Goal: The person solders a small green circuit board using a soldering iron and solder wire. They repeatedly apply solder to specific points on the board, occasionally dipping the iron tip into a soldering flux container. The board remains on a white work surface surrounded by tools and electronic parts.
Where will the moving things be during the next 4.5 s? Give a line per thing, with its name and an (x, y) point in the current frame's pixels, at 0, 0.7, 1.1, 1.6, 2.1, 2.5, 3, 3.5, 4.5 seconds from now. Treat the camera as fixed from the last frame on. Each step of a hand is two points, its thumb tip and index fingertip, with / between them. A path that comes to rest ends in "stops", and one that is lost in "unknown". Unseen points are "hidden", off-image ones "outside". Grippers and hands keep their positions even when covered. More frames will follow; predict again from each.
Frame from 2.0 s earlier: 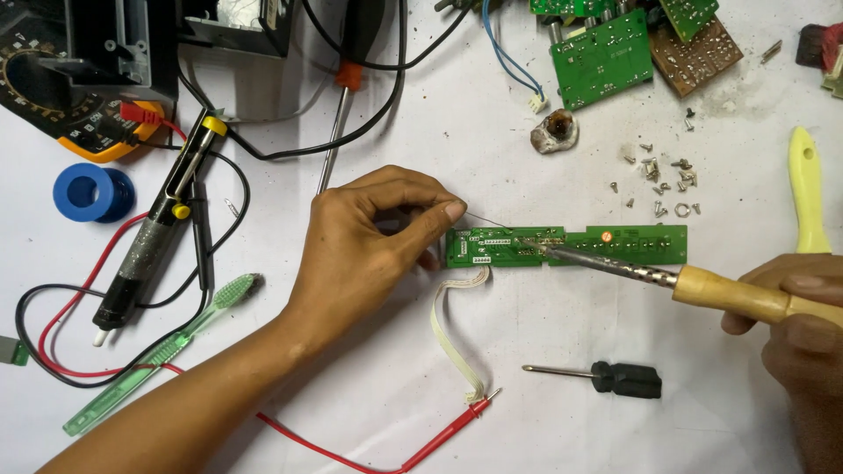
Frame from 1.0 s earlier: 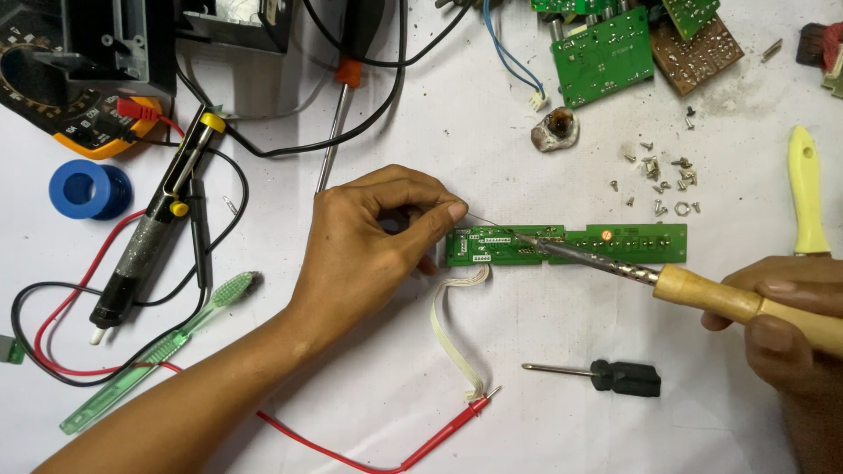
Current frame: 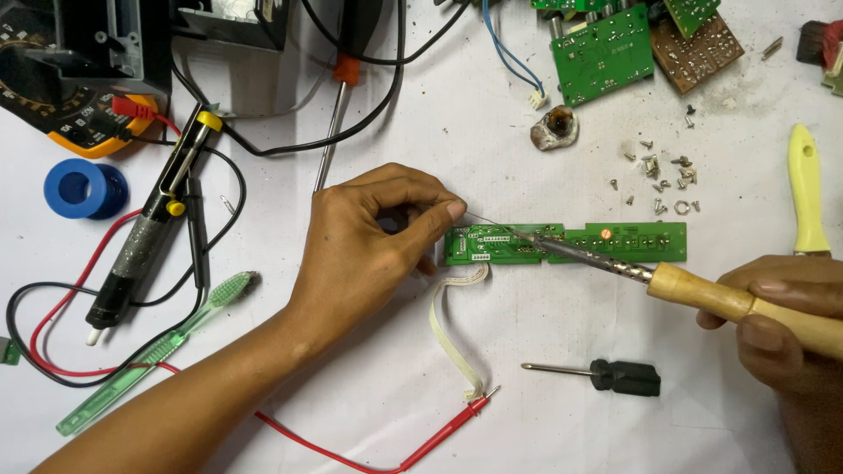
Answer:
right hand: (759, 310)/(771, 279) (794, 308)/(796, 280) (749, 297)/(718, 335) (748, 307)/(760, 275) (742, 316)/(752, 285) (774, 314)/(778, 280) (741, 300)/(716, 325) (739, 317)/(754, 282) (783, 306)/(715, 335)

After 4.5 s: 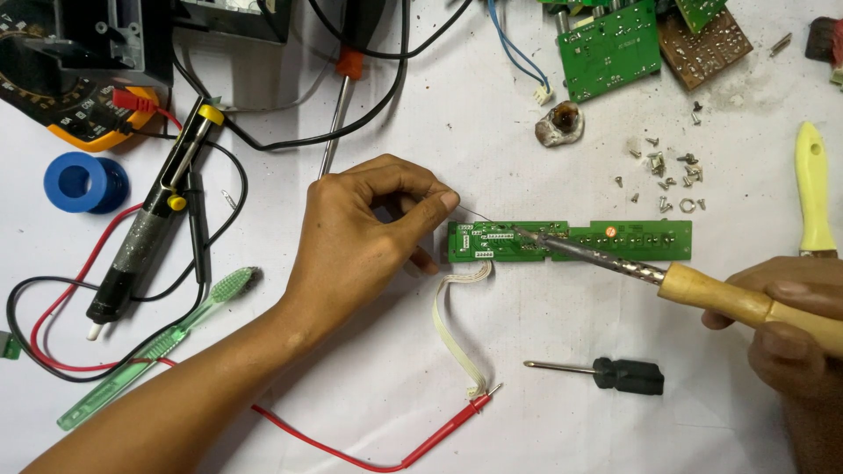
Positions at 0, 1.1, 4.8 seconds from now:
thin piece of solder wire: (478, 215) (477, 210) (497, 212)
right hand: (788, 305)/(719, 334) (759, 288)/(699, 316) unknown

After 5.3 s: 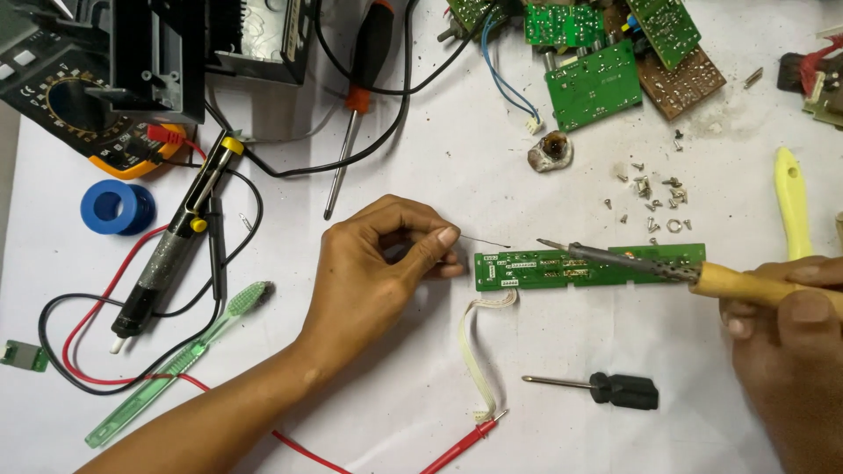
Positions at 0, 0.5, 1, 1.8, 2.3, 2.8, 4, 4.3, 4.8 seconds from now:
soldering iron with wooden handle: (711, 279) (727, 203) (712, 213) (727, 206) (710, 217) (732, 208) (731, 212) (731, 215) (737, 216)
thin piece of solder wire: (485, 241) (498, 174) (522, 131) (531, 140) (529, 138) (532, 139) (531, 140) (527, 133) (524, 135)
left hand: (454, 234)/(453, 239) (463, 173)/(467, 175) (493, 132)/(496, 134) (508, 137)/(510, 140) (507, 135)/(508, 140) (512, 136)/(513, 140) (512, 135)/(512, 137) (506, 130)/(507, 134) (501, 130)/(502, 134)
right hand: (759, 301)/(766, 311) (815, 222)/(804, 214) (750, 223)/(770, 213) (795, 238)/(806, 216) (743, 226)/(772, 217) (798, 237)/(809, 218) (791, 239)/(812, 221) (788, 248)/(806, 226) (818, 238)/(815, 224)

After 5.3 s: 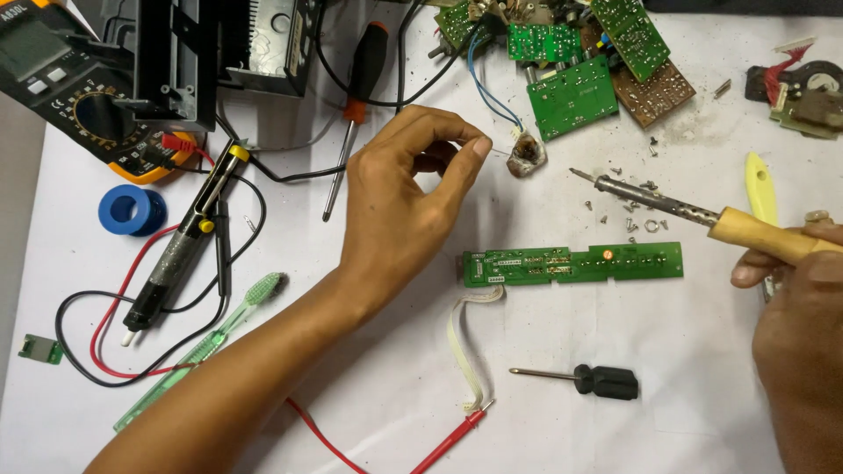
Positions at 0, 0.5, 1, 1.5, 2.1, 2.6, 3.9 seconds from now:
soldering iron with wooden handle: (724, 225) (694, 270) (678, 309) (671, 318) (660, 316) stops
thin piece of solder wire: (506, 154) (484, 228) (471, 229) (483, 237) stops
left hand: (480, 144)/(482, 147) (453, 213)/(456, 214) (444, 216)/(446, 219) (463, 226)/(464, 225) stops
right hand: (836, 250)/(772, 255) (786, 305)/(734, 328) (745, 330)/(724, 350) (736, 320)/(719, 358) (732, 328)/(724, 337) (733, 327)/(704, 355) (717, 344)/(725, 316)

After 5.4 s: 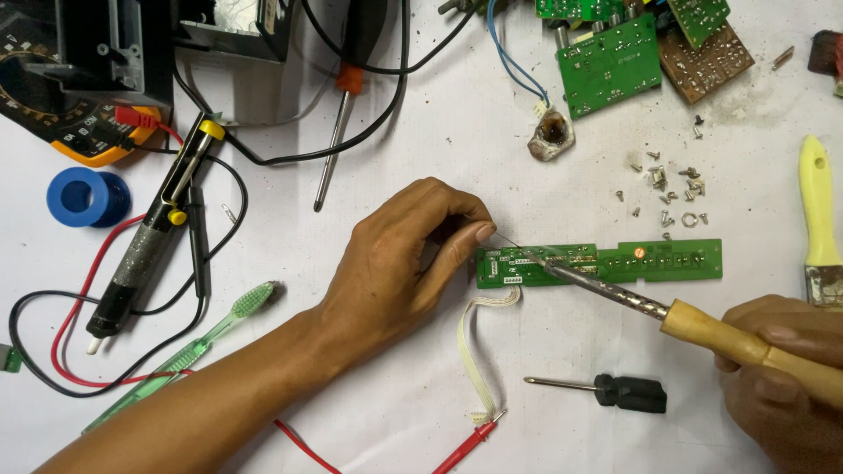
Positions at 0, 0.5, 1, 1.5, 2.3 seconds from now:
right hand: (763, 352)/(777, 325) (760, 339)/(768, 336) (780, 354)/(777, 368) (770, 337)/(755, 372) (759, 349)/(788, 322)

